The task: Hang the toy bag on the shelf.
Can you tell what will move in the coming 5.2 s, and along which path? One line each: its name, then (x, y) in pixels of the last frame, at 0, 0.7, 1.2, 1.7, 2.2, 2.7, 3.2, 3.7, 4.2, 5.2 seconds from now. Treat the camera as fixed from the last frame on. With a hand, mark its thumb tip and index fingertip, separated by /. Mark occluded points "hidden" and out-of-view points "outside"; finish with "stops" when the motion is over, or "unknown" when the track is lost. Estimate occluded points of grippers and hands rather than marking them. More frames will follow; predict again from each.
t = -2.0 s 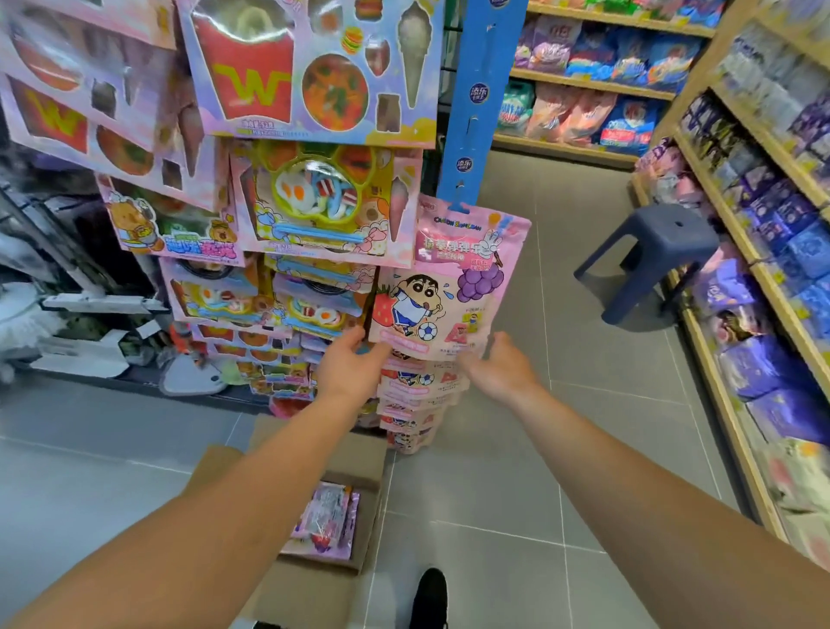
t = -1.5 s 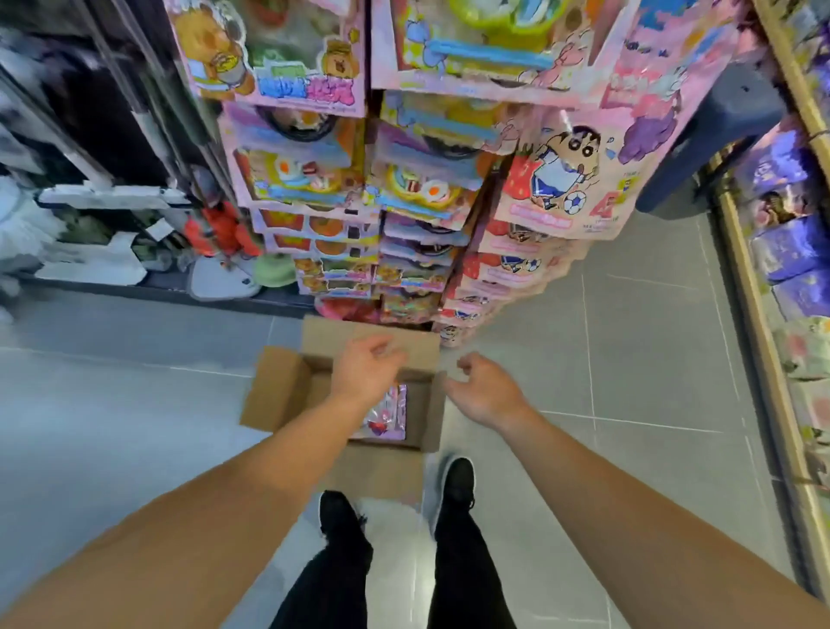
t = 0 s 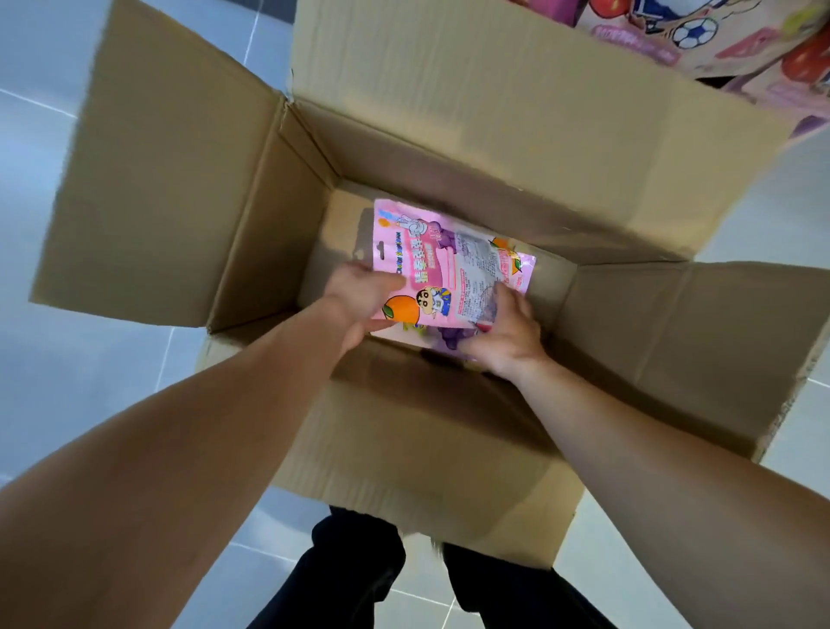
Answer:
right hand: (448, 340)/(495, 289) (663, 474)/(705, 516) unknown

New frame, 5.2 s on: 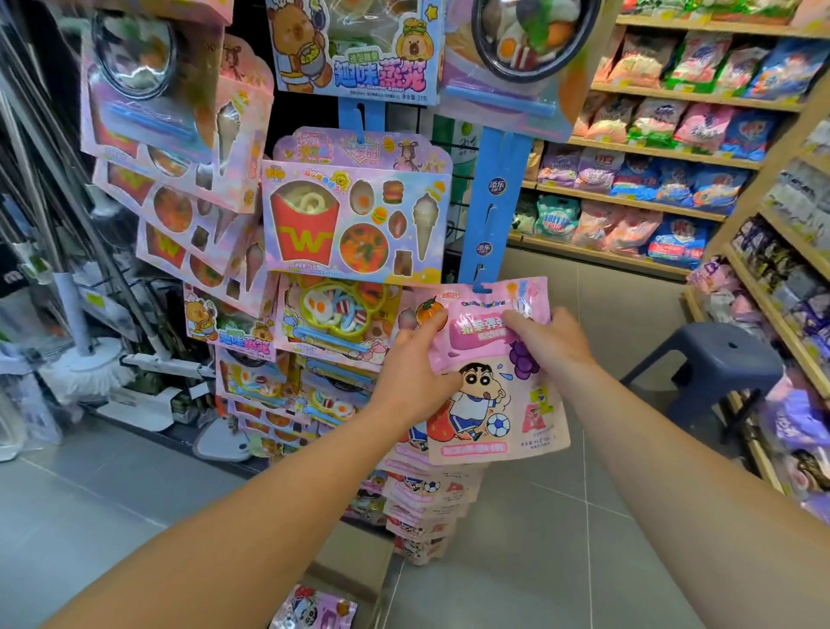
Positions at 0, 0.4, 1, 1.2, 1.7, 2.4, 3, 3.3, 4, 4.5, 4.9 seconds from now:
pink cartoon toy bag: (490, 370) (505, 363) (484, 372) (475, 365) (470, 362) (441, 396) stops
pink cartoon toy bag: (315, 610) (315, 610) (315, 610) (315, 610) (315, 610) (315, 610) (315, 610) (315, 610) (309, 627) (296, 614) (260, 587)
left hand: (461, 373)/(443, 307) (474, 396)/(446, 318) (475, 422)/(451, 350) (465, 430)/(446, 360) (450, 441)/(437, 389) (262, 553)/(274, 523) (215, 614)/(219, 601) (249, 613)/(251, 602) (292, 619)/(282, 609) (270, 596)/(264, 600) (216, 584)/(215, 592)
right hand: (505, 311)/(528, 318) (517, 306)/(551, 311) (505, 319)/(520, 332) (494, 354)/(515, 352) (490, 425)/(515, 395) (274, 587)/(307, 556) outside/(266, 625) outside outside (313, 623)/(330, 618) (300, 591)/(291, 600)

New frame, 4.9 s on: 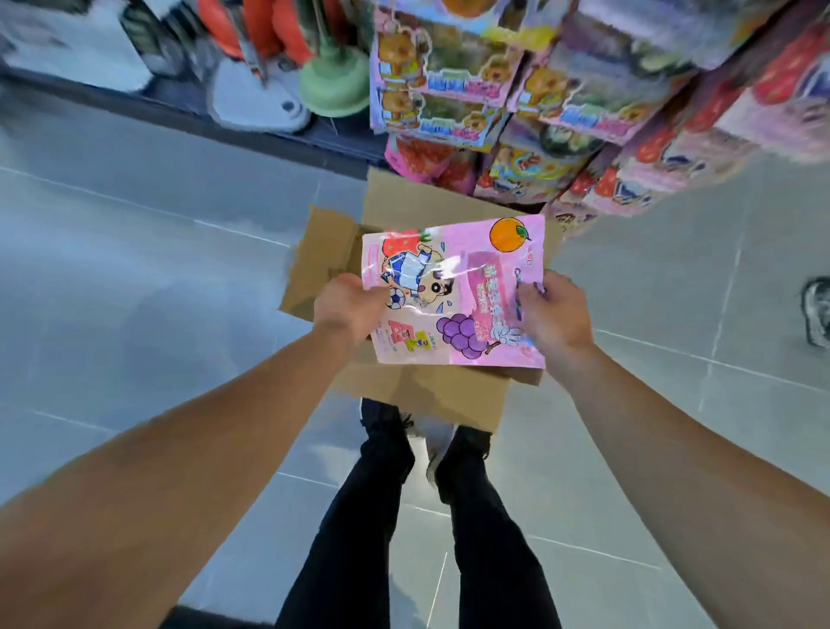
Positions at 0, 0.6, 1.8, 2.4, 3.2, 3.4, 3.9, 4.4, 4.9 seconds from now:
pink cartoon toy bag: (456, 292) (640, 489) hidden hidden hidden hidden hidden hidden hidden
left hand: (381, 293)/(383, 302) (722, 492)/outside unknown
right hand: (524, 293)/(513, 305) (809, 428)/(786, 429) unknown

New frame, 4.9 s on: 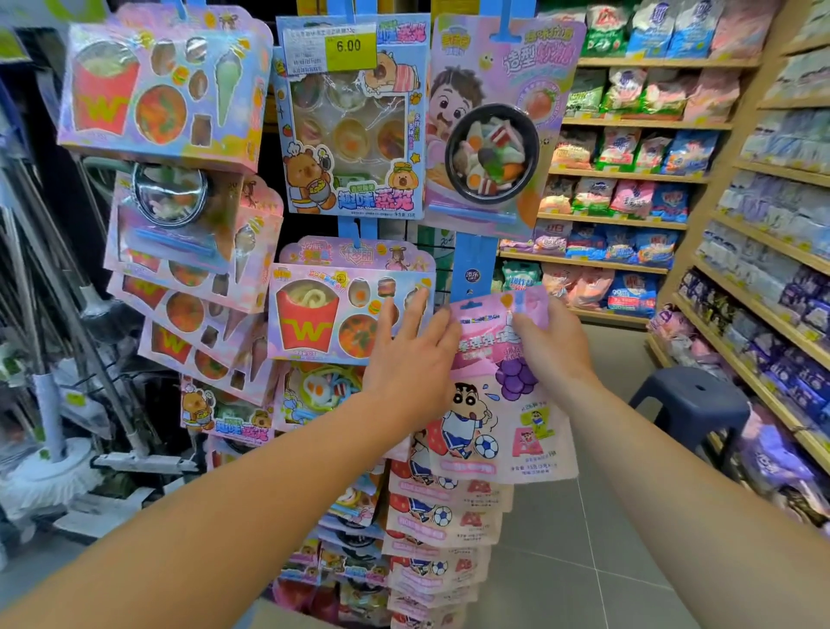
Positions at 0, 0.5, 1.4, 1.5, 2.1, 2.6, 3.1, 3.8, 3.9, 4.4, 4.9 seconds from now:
pink cartoon toy bag: (493, 385) (490, 398) (502, 380) (501, 376) (493, 383) (472, 401) (477, 391) (476, 382) (475, 383) (494, 367) (494, 367)
left hand: (451, 368)/(458, 309) (451, 323)/(466, 271) (455, 304)/(472, 294) (456, 301)/(472, 292) (448, 307)/(461, 281) (440, 324)/(444, 307) (443, 437)/(472, 384) (421, 473)/(406, 414) (418, 477)/(408, 419) (395, 511)/(379, 485) (386, 539)/(389, 532)
right hand: (520, 313)/(517, 310) (515, 325)/(515, 321) (513, 307)/(509, 298) (510, 302)/(509, 294) (520, 306)/(517, 311) (514, 329)/(511, 334) (508, 374)/(518, 373) (493, 440)/(510, 424) (495, 444)/(509, 435) (468, 515)/(500, 486) (486, 532)/(491, 517)

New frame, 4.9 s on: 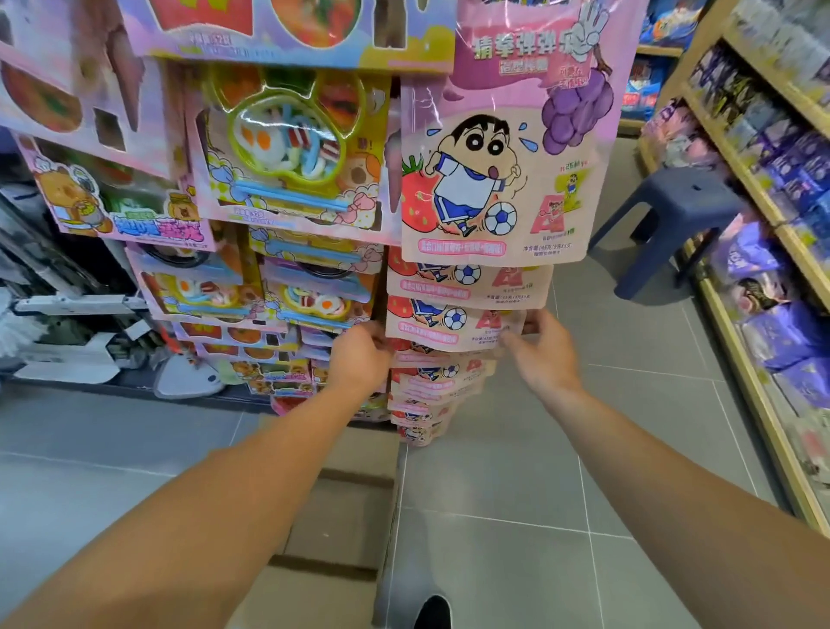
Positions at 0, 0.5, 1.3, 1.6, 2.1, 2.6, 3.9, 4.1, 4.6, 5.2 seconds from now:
left hand: (387, 349)/(390, 342) (392, 345)/(392, 343) (391, 378)/(399, 381) (395, 376)/(395, 374) (395, 387)/(392, 380) (391, 398)/(390, 401) (395, 422)/(387, 404) (410, 431)/(406, 409) (407, 433)/(394, 408) (394, 424)/(392, 406)
right hand: (505, 330)/(511, 316) (505, 349)/(508, 347) (476, 378)/(477, 376) (477, 376)/(482, 367) (471, 382)/(470, 380) (466, 401)/(470, 387) (443, 423)/(464, 398) (440, 424)/(456, 400) (448, 423)/(466, 398) (435, 431)/(448, 405)

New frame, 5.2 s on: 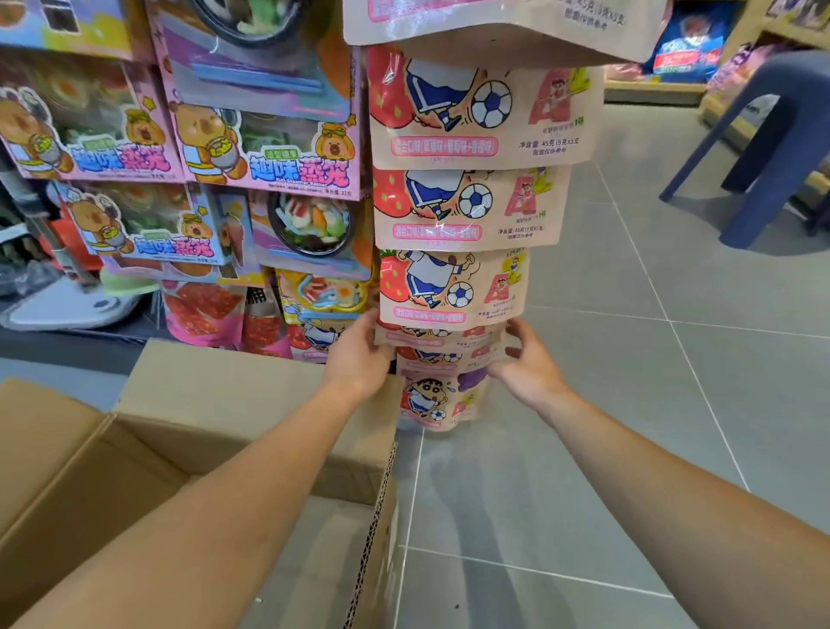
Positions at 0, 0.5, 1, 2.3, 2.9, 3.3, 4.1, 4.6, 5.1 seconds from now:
left hand: (388, 342)/(384, 311) (402, 364)/(395, 325) (405, 355)/(399, 326) (161, 169)/(162, 111) (150, 144)/(165, 109) outside outside outside outside
right hand: (473, 362)/(496, 316) (473, 369)/(491, 333) (475, 382)/(498, 330) (225, 206)/(310, 130) (241, 184)/(322, 111) (170, 6)/outside outside outside unknown

